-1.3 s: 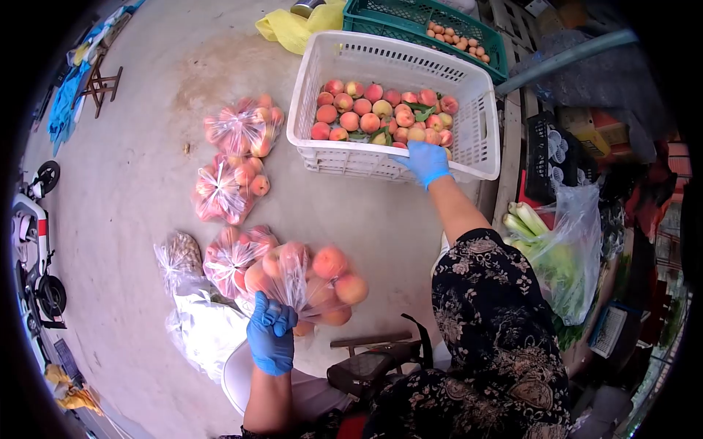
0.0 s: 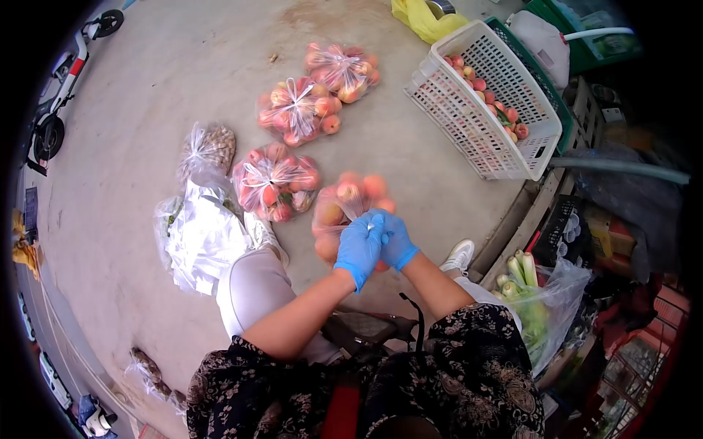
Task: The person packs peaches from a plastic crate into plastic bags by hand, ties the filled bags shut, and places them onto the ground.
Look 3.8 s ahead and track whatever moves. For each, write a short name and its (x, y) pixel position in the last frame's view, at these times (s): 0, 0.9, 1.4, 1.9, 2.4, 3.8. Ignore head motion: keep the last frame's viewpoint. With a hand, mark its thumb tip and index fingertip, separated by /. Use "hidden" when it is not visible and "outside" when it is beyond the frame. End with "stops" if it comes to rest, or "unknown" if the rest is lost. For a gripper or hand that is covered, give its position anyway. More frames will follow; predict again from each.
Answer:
clear bag of orange peaches: (351, 214) (394, 128) (400, 122) stops
clear bag of red peaches: (275, 181) (275, 181) (269, 180) (267, 185) (307, 171) hidden
left hand: (380, 220)/(381, 224) (348, 229)/(345, 197) (303, 233)/(295, 199) (279, 242)/(272, 208) (168, 246)/(156, 215) (294, 411)/(274, 377)
right hand: (363, 231)/(366, 225) (396, 114)/(404, 119) (261, 196)/(260, 170) (274, 175)/(283, 175) (326, 165)/(335, 163) (306, 402)/(332, 370)

